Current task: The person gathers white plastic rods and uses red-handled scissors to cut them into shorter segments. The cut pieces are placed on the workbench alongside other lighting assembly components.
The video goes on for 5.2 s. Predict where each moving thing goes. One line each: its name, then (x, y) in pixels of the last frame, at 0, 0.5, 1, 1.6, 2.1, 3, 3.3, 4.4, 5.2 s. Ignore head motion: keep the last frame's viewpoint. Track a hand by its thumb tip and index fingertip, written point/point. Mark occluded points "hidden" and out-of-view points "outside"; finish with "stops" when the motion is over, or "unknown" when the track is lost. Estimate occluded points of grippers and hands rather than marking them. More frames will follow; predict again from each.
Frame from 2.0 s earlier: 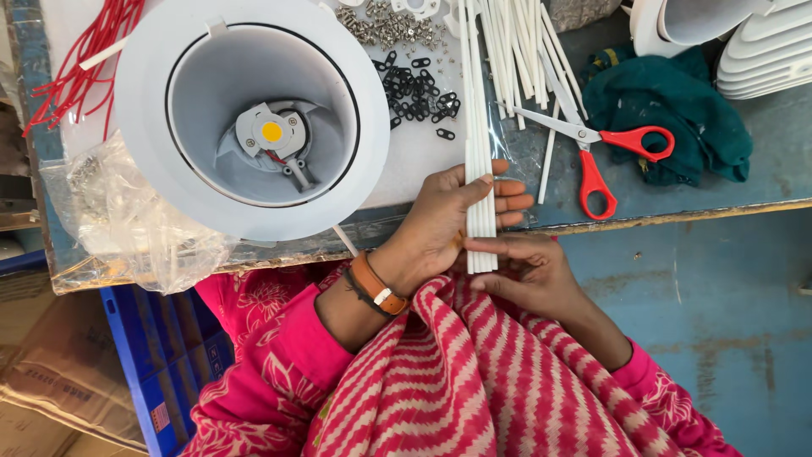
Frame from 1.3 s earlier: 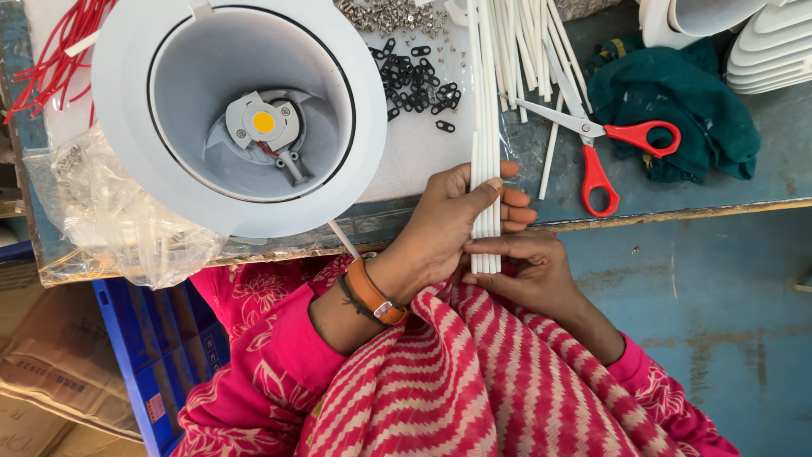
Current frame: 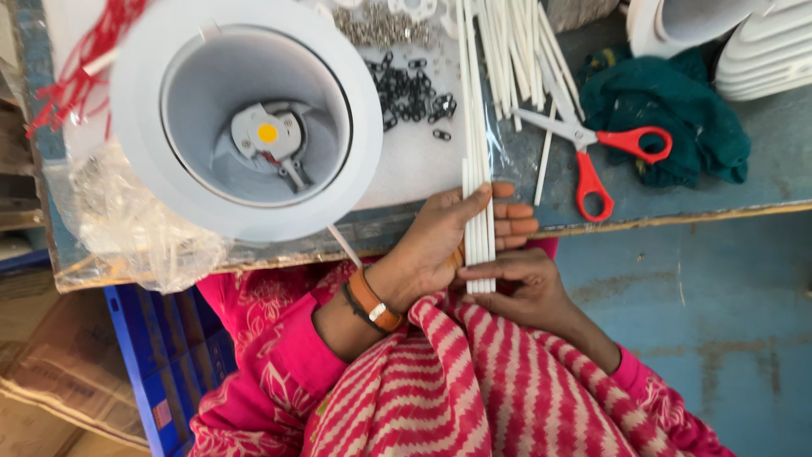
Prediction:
red-handled scissors: (581, 137) (581, 137) (581, 137) (581, 137) (581, 137) (582, 133) (615, 115) (533, 262) (453, 274)
bundle of long white rods: (476, 146) (468, 108) (470, 98) (482, 128) (485, 139) (452, 130) (478, 127) (453, 122) (433, 158)
left hand: (482, 187)/(509, 193) (468, 187)/(497, 190) (478, 190)/(502, 198) (484, 181)/(505, 192) (487, 177)/(512, 189) (455, 151)/(475, 170) (474, 154)/(494, 174) (411, 258)/(416, 280) (388, 275)/(397, 297)
right hand: (475, 299)/(467, 274) (469, 302)/(460, 279) (470, 306)/(459, 286) (474, 307)/(466, 280) (473, 299)/(467, 271) (604, 194)/(646, 148) (652, 175)/(681, 142) (599, 311)/(559, 307) (482, 323)/(513, 320)

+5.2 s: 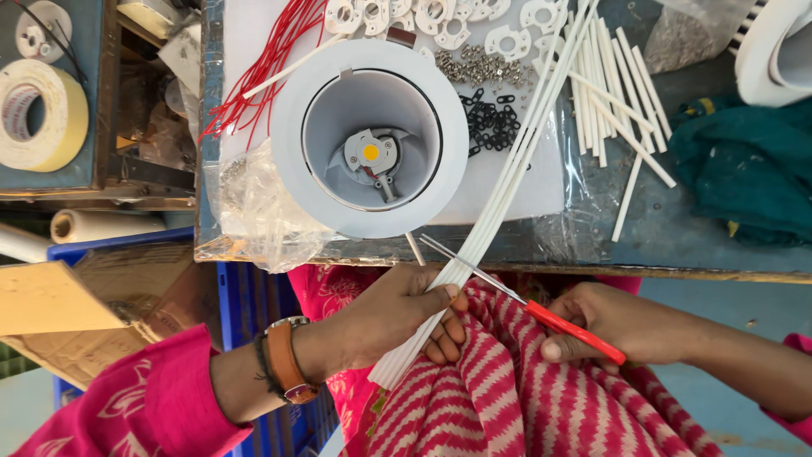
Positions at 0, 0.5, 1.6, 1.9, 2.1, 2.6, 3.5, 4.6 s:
red-handled scissors: (518, 298) (499, 304) (487, 307) (486, 306) (485, 304) (487, 298) (485, 300) (485, 304)
bundle of long white rods: (510, 184) (489, 193) (479, 199) (477, 199) (475, 199) (476, 197) (483, 197) (483, 185)
left hand: (453, 290)/(459, 313) (435, 297)/(443, 319) (426, 299)/(434, 323) (427, 295)/(434, 320) (427, 294)/(434, 317) (428, 288)/(433, 311) (436, 291)/(438, 314) (435, 292)/(437, 318)
right hand: (543, 353)/(577, 357) (522, 357)/(562, 356) (505, 364)/(552, 362) (498, 362)/(545, 363) (500, 358)/(546, 362) (499, 353)/(542, 356) (507, 354)/(530, 356) (511, 359)/(542, 359)

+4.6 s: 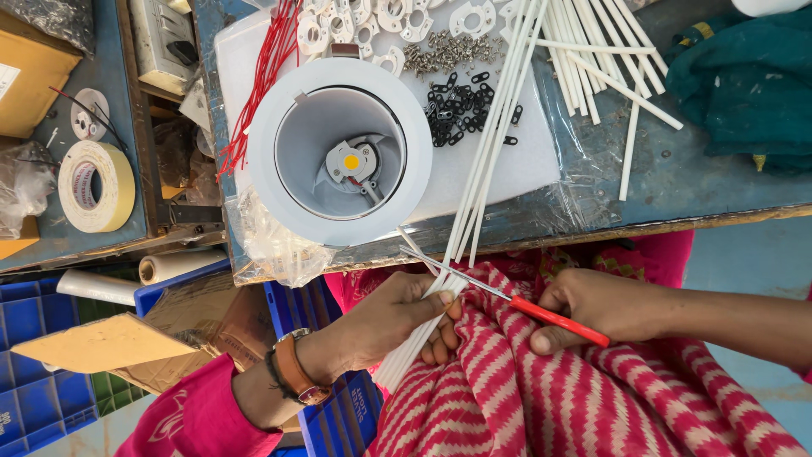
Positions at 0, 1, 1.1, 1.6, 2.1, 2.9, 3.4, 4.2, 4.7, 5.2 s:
red-handled scissors: (502, 296) (734, 164) (726, 168) (647, 177) (576, 156) (625, 139) (692, 131) (688, 129) (684, 141) (684, 141)
bundle of long white rods: (483, 171) (507, 104) (507, 104) (507, 104) (533, 66) (538, 84) (548, 61) (555, 116) (547, 80) outside
bunch of short white rod segments: (419, 333) (585, 67) (586, 65) (603, 54) (603, 54) hidden hidden hidden hidden hidden
left hand: (447, 291)/(453, 317) (572, 9)/(593, 17) (573, 2)/(592, 7) (439, 247)/(445, 218) (491, 197)/(477, 186) (503, 164)/(489, 174) (512, 173)/(493, 174) (532, 201)/(550, 201) (552, 181)/(576, 179) (640, 148)/(648, 151)
right hand: (536, 350)/(576, 344) (774, 235)/(662, 245) (766, 234)/(657, 243) (616, 231)/(607, 218) (529, 205)/(525, 195) (567, 213)/(563, 184) (621, 194)/(636, 150) (735, 110)/(764, 97) (528, 95)/(503, 60) (629, 136)/(604, 114)

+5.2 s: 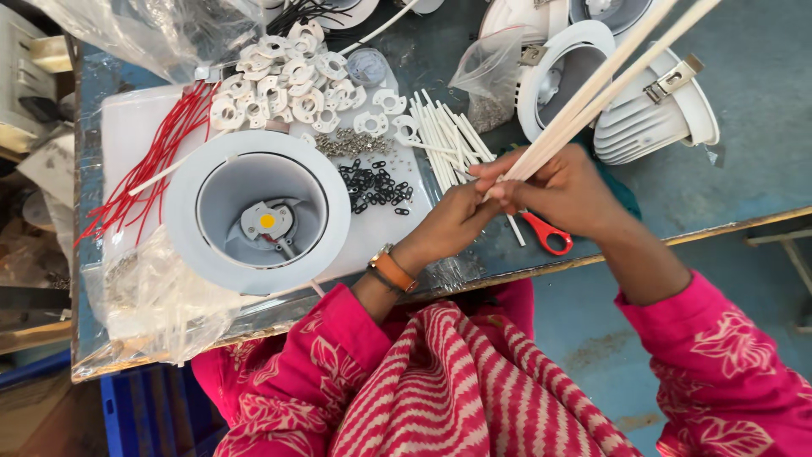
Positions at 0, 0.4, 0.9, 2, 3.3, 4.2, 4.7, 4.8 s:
bundle of long white rods: (586, 102) (576, 99) (555, 106) (477, 170) (456, 176) (453, 182) (465, 167) (461, 169)
left hand: (505, 202)/(509, 206) (482, 217)/(481, 214) (485, 223)/(491, 222) (485, 213)/(496, 209) (463, 229)/(481, 228) (461, 217)/(483, 216) (468, 178)/(493, 188) (463, 169)/(487, 182)
right hand: (500, 187)/(483, 173) (484, 199)/(466, 183) (481, 196)/(470, 180) (481, 286)/(472, 260) (458, 311)/(452, 286) (466, 325)/(457, 298) (462, 290)/(456, 262) (459, 283)/(454, 255)

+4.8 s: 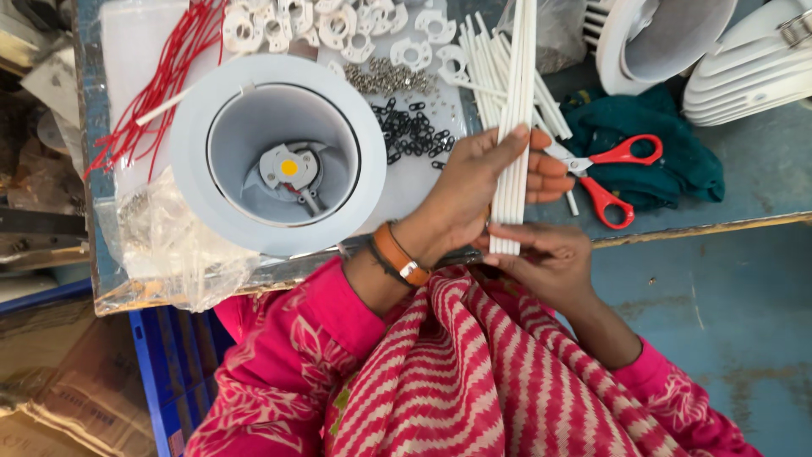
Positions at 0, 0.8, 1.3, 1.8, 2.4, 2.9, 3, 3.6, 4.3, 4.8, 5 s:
red-handled scissors: (579, 166) (579, 166) (572, 168) (570, 169) (619, 156) (754, 155) (692, 229) (531, 270) (491, 267) (486, 267) (483, 263)
bundle of long white rods: (516, 127) (515, 131) (551, 106) (515, 109) (537, 122) (556, 98) (549, 100) (540, 162) (515, 174) stops
left hand: (520, 127)/(546, 146) (517, 137)/(537, 155) (497, 202)/(509, 221) (517, 119)/(536, 142) (534, 140)/(555, 165) (503, 190)/(517, 215) (492, 198)/(502, 224) (469, 249)/(467, 274) (438, 252)/(438, 276) stops
right hand: (495, 257)/(493, 226) (502, 271)/(514, 226) (604, 214)/(629, 150) (613, 218)/(624, 153) (649, 198)/(655, 160) (692, 213)/(698, 206) (729, 264)/(665, 272) (557, 323)/(566, 331) (507, 318)/(542, 334) (500, 320)/(536, 333) (498, 317)/(532, 332)

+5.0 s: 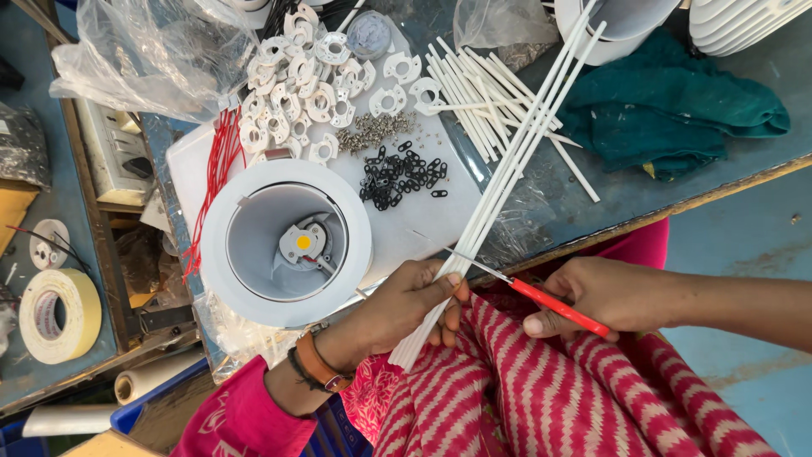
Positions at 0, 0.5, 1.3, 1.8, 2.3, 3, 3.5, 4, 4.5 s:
red-handled scissors: (502, 278) (502, 274) (504, 272) (548, 202) (605, 152) (593, 151) (623, 139) (650, 112) (530, 175)
bundle of long white rods: (500, 184) (491, 178) (493, 174) (548, 154) (548, 154) (548, 154) (556, 156) (557, 149) (525, 141)
bunch of short white rod segments: hidden hidden hidden (435, 232) (468, 98) (484, 101) (484, 101) hidden hidden
left hand: (456, 278)/(463, 301) (450, 269)/(456, 290) (447, 266)/(451, 288) (436, 192)/(456, 201) (453, 44)/(473, 39) (435, 45)/(423, 8) (499, 147)/(504, 118) (535, 139)/(540, 125) (535, 170)/(540, 113)
right hand: (527, 331)/(574, 337) (528, 323)/(571, 326) (533, 319)/(558, 322) (571, 263)/(561, 260) (631, 201)/(579, 215) (610, 195)/(568, 211) (627, 188)/(586, 193) (607, 166)/(577, 158) (545, 234)/(532, 171)

